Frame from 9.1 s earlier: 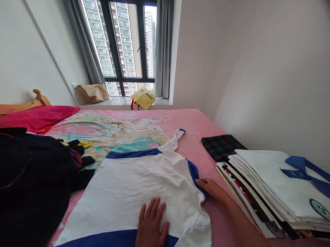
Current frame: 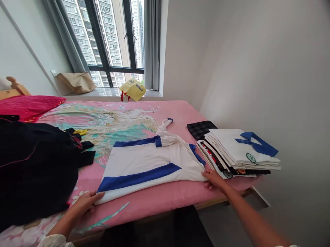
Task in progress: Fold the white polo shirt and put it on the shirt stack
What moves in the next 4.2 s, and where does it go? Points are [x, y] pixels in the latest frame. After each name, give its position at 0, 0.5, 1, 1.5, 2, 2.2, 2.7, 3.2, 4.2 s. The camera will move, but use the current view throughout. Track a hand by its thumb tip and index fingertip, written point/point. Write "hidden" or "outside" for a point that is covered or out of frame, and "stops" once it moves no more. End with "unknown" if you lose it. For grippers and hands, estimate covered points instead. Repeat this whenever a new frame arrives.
white long-sleeved polo shirt with blue side panels: [152, 163] [153, 165] [153, 165] [155, 163] [154, 164] [156, 164] [155, 162] [154, 162] [161, 157]
left hand: [106, 189]/[99, 198] [105, 194]/[99, 202] [111, 182]/[108, 187] [109, 177]/[110, 179] [116, 182]/[121, 177] [122, 191]/[124, 179] [135, 182]/[136, 173] [147, 180]/[145, 170] [178, 149]/[176, 148]
right hand: [200, 171]/[202, 173] [200, 174]/[202, 178] [200, 171]/[201, 170] [169, 198]/[163, 187] [162, 200]/[154, 192] [155, 196]/[152, 185] [173, 184]/[174, 172] [209, 173]/[207, 167] [207, 172]/[205, 169]

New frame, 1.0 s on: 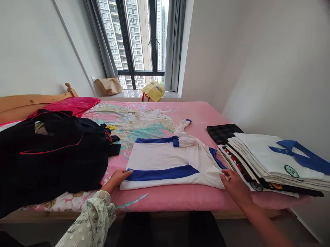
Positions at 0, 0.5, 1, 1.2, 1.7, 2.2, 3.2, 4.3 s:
white long-sleeved polo shirt with blue side panels: [171, 161] [172, 160] [172, 160] [173, 161] [173, 159] [172, 158] [179, 155] [178, 153]
left hand: [133, 170]/[131, 174] [132, 166]/[133, 169] [138, 171]/[141, 168] [142, 181]/[144, 171] [153, 175]/[155, 167] [164, 174]/[163, 165] [196, 149]/[194, 148] [179, 135]/[182, 133]
right hand: [221, 175]/[222, 174] [186, 196]/[180, 184] [179, 196]/[171, 187] [172, 191]/[169, 180] [190, 183]/[191, 172] [231, 179]/[229, 172] [228, 177]/[227, 174] [200, 179]/[195, 168]

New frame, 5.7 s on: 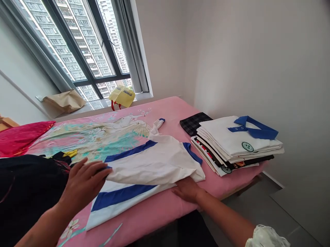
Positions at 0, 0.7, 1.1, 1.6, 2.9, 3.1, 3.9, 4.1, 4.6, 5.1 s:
white long-sleeved polo shirt with blue side panels: [151, 168] [148, 175] [147, 176] [148, 174] [148, 171] [147, 171] [148, 170] [147, 169] [150, 166] [150, 164]
left hand: [105, 177]/[111, 173] [107, 207]/[98, 216] [107, 199]/[109, 201] [107, 205]/[107, 207] [110, 196]/[110, 194] [111, 196]/[110, 196] [105, 185]/[98, 184] [132, 174]/[132, 171] [161, 156]/[157, 160] [159, 152]/[156, 157]
right hand: [173, 191]/[170, 175] [173, 193]/[172, 181] [173, 193]/[172, 180] [172, 192]/[171, 178] [189, 193]/[188, 174] [196, 190]/[193, 175] [203, 177]/[198, 171] [204, 179]/[199, 172] [207, 178]/[198, 167] [201, 170]/[199, 168]

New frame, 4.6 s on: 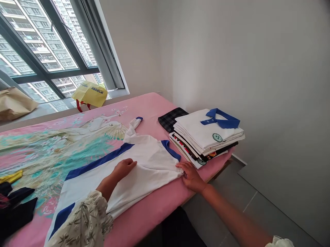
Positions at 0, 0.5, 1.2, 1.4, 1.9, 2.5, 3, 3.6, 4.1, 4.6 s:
white long-sleeved polo shirt with blue side panels: [123, 177] [123, 174] [125, 173] [124, 173] [124, 174] [125, 176] [121, 179] [116, 187] [121, 185] [121, 185]
left hand: [136, 162]/[132, 168] [134, 158]/[132, 164] [159, 166]/[157, 157] [168, 165]/[169, 160] [130, 161]/[134, 157] [95, 210]/[101, 194] [68, 230]/[80, 217] outside/[74, 239] [98, 238]/[87, 219] [95, 232]/[87, 215]
right hand: [185, 176]/[176, 167] [179, 169]/[178, 167] [181, 168]/[178, 166] [183, 168]/[181, 168] [180, 168]/[180, 162] [176, 171]/[171, 163] [167, 171]/[163, 170] [162, 173]/[156, 169] [134, 193]/[133, 178] [155, 174]/[155, 163]

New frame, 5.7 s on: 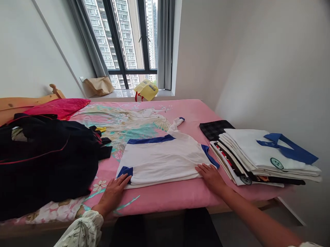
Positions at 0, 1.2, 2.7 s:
white long-sleeved polo shirt with blue side panels: [165, 160] [166, 175] [161, 173]
left hand: [118, 187]/[130, 177] [135, 193]/[137, 182] [134, 148]/[136, 148]
right hand: [209, 174]/[197, 169] [176, 190]/[172, 179] [178, 156]/[175, 150]

